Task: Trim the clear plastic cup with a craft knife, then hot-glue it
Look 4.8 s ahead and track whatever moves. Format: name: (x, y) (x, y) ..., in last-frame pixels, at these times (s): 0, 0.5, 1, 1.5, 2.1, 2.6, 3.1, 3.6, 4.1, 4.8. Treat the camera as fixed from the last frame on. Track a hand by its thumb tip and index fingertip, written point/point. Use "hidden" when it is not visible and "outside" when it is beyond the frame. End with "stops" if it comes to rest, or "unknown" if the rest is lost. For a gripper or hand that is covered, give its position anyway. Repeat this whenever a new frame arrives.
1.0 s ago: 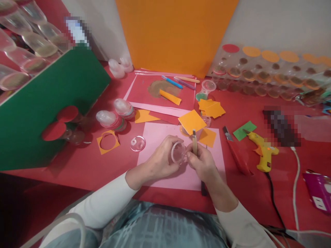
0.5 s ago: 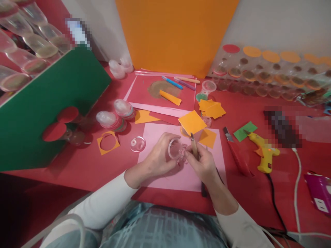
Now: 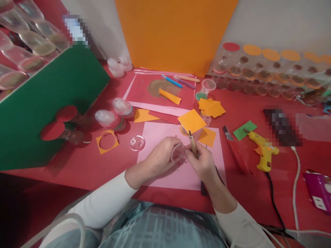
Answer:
right hand: (186, 150)/(187, 153) (185, 149)/(185, 150) (188, 151)/(190, 155) (186, 150)/(185, 152) (187, 152)/(194, 158) (189, 153)/(194, 159) (187, 149)/(191, 157) (184, 151)/(187, 153) (188, 154)/(191, 152) (191, 153)/(191, 151)

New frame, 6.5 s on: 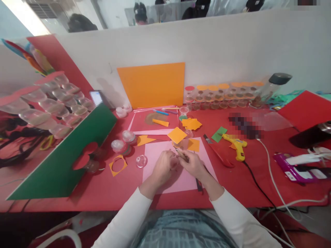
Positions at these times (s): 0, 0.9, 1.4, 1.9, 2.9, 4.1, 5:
slim craft knife: (182, 154) (178, 157) (177, 159) (181, 156) (183, 156) (188, 154) (186, 153)
left hand: (173, 164)/(175, 165) (173, 163)/(177, 162) (174, 163)/(180, 161) (180, 158)/(184, 158) (176, 161)/(180, 159) (180, 161)/(180, 156) (181, 161)/(180, 155)
right hand: (178, 158)/(181, 162) (179, 159)/(178, 161) (181, 163)/(177, 162) (181, 158)/(183, 160) (182, 157)/(186, 161) (182, 156)/(182, 158) (182, 155)/(187, 158)

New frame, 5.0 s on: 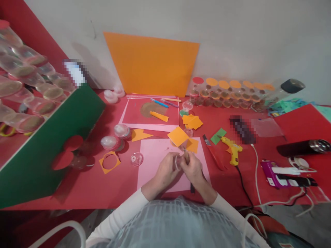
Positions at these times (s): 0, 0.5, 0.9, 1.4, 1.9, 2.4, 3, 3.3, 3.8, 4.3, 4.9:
right hand: (182, 158)/(186, 161) (183, 156)/(184, 160) (182, 158)/(185, 161) (184, 155)/(183, 160) (182, 159)/(182, 162) (182, 159)/(184, 161) (180, 159)/(180, 160) (181, 159)/(184, 164) stops

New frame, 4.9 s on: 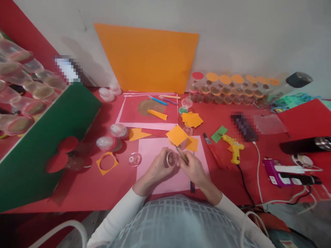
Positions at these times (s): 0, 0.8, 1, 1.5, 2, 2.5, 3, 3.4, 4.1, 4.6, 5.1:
clear plastic cup: (172, 159) (172, 161) (173, 162) (172, 160) (175, 162) (176, 165) (176, 163) (176, 162) (176, 160) (176, 161) (171, 158)
slim craft knife: (183, 156) (181, 159) (180, 160) (185, 157) (186, 154) (186, 155) (187, 150) (188, 149) (189, 153) (189, 155) (182, 158)
left hand: (176, 164)/(173, 157) (175, 165)/(175, 156) (175, 167)/(177, 157) (177, 164)/(175, 155) (177, 168)/(177, 157) (180, 167)/(178, 158) (178, 164)/(177, 158) (178, 164)/(178, 157) (178, 166)/(177, 154) (181, 168)/(174, 154) (173, 162)/(169, 149)
right hand: (180, 158)/(184, 162) (178, 160)/(180, 164) (178, 162)/(182, 167) (180, 160)/(184, 166) (182, 157)/(186, 163) (181, 157)/(184, 161) (181, 155)/(183, 160) (181, 156)/(184, 160) (184, 157)/(186, 161) (185, 158)/(182, 158) (180, 160)/(176, 156)

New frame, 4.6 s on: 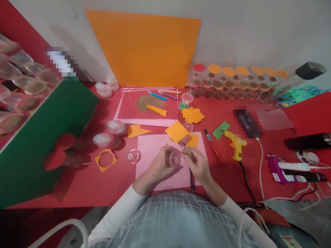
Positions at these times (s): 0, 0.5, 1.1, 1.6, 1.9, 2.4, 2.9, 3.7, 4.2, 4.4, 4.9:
clear plastic cup: (176, 158) (170, 155) (167, 156) (166, 156) (167, 156) (166, 155) (166, 155) (170, 160) stops
slim craft knife: (189, 152) (181, 156) (174, 154) (171, 155) (170, 154) (169, 153) (169, 151) (178, 153) stops
left hand: (180, 165)/(173, 151) (172, 159)/(168, 146) (169, 157)/(166, 153) (169, 157)/(164, 151) (168, 156)/(166, 151) (168, 156)/(166, 153) (169, 157)/(165, 153) (171, 162)/(174, 155) (176, 165)/(176, 154) (179, 168)/(175, 153) (175, 165)/(174, 154)
right hand: (185, 155)/(182, 155) (180, 157)/(175, 153) (180, 158)/(172, 151) (177, 160)/(169, 152) (177, 159)/(168, 152) (175, 158)/(168, 151) (174, 155)/(168, 149) (175, 154)/(174, 158) (178, 153)/(178, 156) (178, 152)/(177, 154) (176, 155)/(176, 159)

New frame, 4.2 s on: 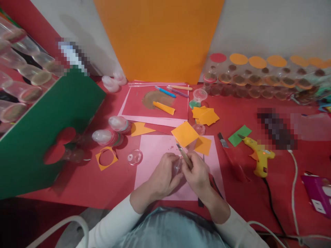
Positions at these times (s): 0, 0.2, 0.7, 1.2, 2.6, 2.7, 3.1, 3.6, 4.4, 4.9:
slim craft knife: (185, 156) (187, 155) (186, 157) (185, 156) (189, 153) (190, 152) (191, 154) (189, 157) stops
left hand: (181, 173)/(182, 160) (185, 178)/(181, 159) (179, 173)/(179, 160) (188, 183)/(178, 161) (187, 183)/(179, 162) (186, 182)/(179, 162) (184, 176)/(179, 162) (175, 177)/(176, 162) (178, 178)/(177, 165) (178, 179)/(178, 167)
right hand: (185, 159)/(184, 163) (185, 158)/(183, 160) (182, 161)/(182, 166) (185, 160)/(183, 162) (185, 161)/(182, 161) (185, 160)/(182, 161) (183, 162)/(181, 160) (182, 165)/(180, 165) stops

